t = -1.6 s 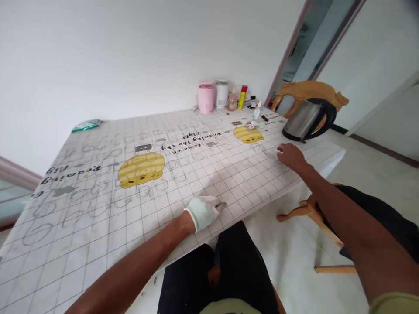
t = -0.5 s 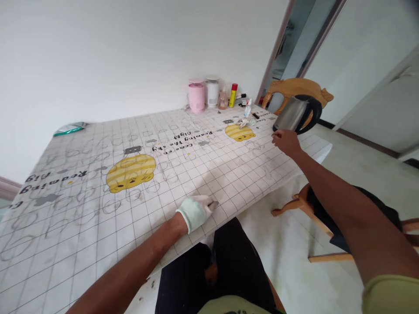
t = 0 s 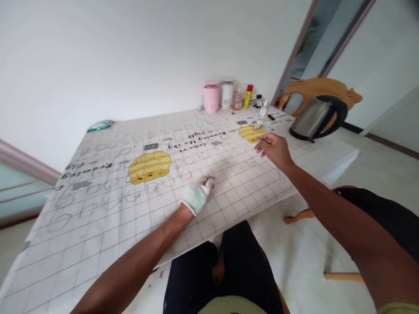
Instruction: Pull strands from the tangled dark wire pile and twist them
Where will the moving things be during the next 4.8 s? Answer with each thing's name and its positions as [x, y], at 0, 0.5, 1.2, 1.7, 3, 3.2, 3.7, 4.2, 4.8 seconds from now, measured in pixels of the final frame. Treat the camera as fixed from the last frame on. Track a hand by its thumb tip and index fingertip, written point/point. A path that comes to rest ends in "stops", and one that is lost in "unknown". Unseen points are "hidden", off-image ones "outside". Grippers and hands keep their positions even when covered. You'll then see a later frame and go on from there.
thin dark wire strand: [259, 140] [211, 171] [205, 171] [208, 170] [202, 177] [202, 176] [201, 177] [201, 179] [206, 183]
left hand: [212, 180]/[215, 181] [205, 173]/[207, 178] [201, 170]/[205, 175] [206, 172]/[208, 171] [198, 172]/[202, 169] [198, 170]/[202, 171] [198, 171]/[201, 170] [203, 180]/[205, 183] [205, 185]/[205, 188]
right hand: [256, 140]/[258, 142] [215, 171]/[216, 174] [209, 171]/[209, 172] [208, 165]/[211, 165] [204, 172]/[206, 176] [204, 174]/[205, 177] [203, 175]/[205, 178] [207, 177]/[199, 178] [213, 178]/[213, 189]

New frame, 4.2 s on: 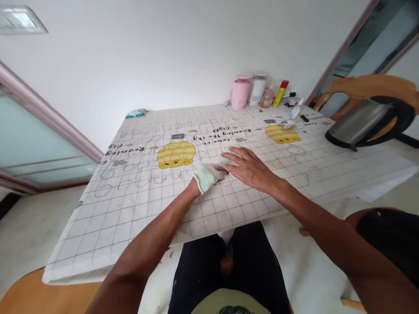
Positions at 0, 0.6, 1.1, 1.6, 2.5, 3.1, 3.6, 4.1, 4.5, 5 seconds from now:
thin dark wire strand: [226, 172] [230, 176] [229, 173] [229, 173] [226, 167] [228, 167] [232, 165] [236, 165] [236, 156] [235, 169]
left hand: [227, 173]/[228, 176] [229, 178]/[228, 181] [226, 176]/[225, 177] [223, 175]/[224, 176] [222, 167]/[225, 163] [223, 168]/[226, 166] [224, 167]/[225, 170] [228, 172]/[230, 177] [226, 167]/[228, 171] [230, 174]/[230, 177]
right hand: [233, 171]/[224, 170] [238, 172]/[236, 183] [240, 171]/[241, 177] [246, 172]/[235, 170] [232, 169]/[228, 167] [234, 171]/[229, 167] [239, 164]/[235, 161] [241, 163]/[241, 168] [245, 153]/[242, 153] [244, 162]/[238, 163]

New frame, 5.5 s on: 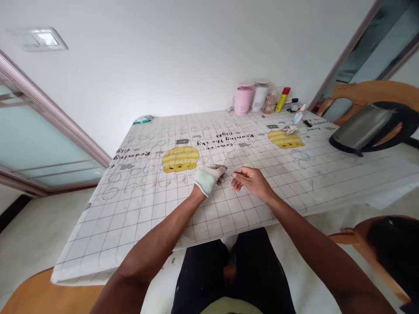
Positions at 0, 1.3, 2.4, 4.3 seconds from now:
left hand: [225, 168]/[228, 171] [253, 206]/[244, 213] [252, 201]/[245, 206] [247, 205]/[245, 207]
right hand: [232, 174]/[233, 178] [231, 169]/[230, 172] [276, 174]/[274, 177] unknown

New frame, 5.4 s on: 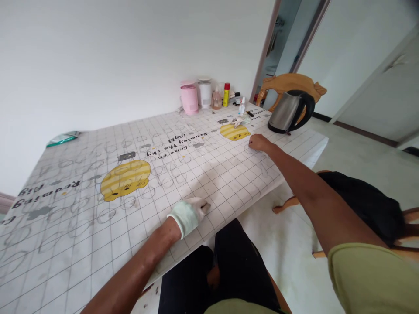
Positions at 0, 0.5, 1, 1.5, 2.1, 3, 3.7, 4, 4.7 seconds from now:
thin dark wire strand: [251, 146] [256, 134] [260, 135] [206, 153] [192, 167] [195, 254] [197, 281] [199, 272] [198, 262]
left hand: [209, 204]/[206, 213] [209, 205]/[206, 213] [209, 205]/[207, 212] [177, 176]/[182, 174] [174, 174]/[177, 176] [185, 241]/[190, 243] unknown
right hand: [249, 146]/[249, 146] [257, 133]/[256, 133] [259, 126]/[264, 126] [207, 151]/[210, 150] [205, 167]/[202, 165] [198, 255]/[206, 268] [201, 274]/[202, 278] [201, 263]/[203, 275] [204, 260]/[204, 253]

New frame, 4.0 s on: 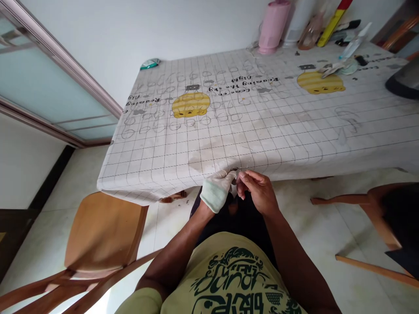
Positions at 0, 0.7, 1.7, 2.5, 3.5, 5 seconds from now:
thin dark wire strand: [236, 180] [235, 178] [230, 189] [227, 185] [229, 178] [228, 186]
right hand: [241, 173]/[238, 185] [241, 177]/[242, 173] [241, 183]/[251, 189] [250, 174]/[238, 171] [250, 174]/[247, 172] [237, 183]/[232, 185]

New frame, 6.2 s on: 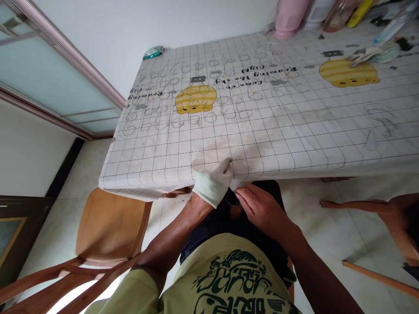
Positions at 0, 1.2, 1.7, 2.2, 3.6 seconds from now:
thin dark wire strand: [232, 195] [240, 180] [242, 181] [237, 184] [248, 180]
left hand: [227, 166]/[231, 158] [235, 182]/[238, 191] [242, 198]/[240, 200] [232, 174]/[237, 186] [245, 177]/[249, 183]
right hand: [241, 197]/[234, 198] [244, 166]/[241, 169] [250, 165]/[244, 168] [244, 185]/[243, 186] [256, 175]/[248, 169]

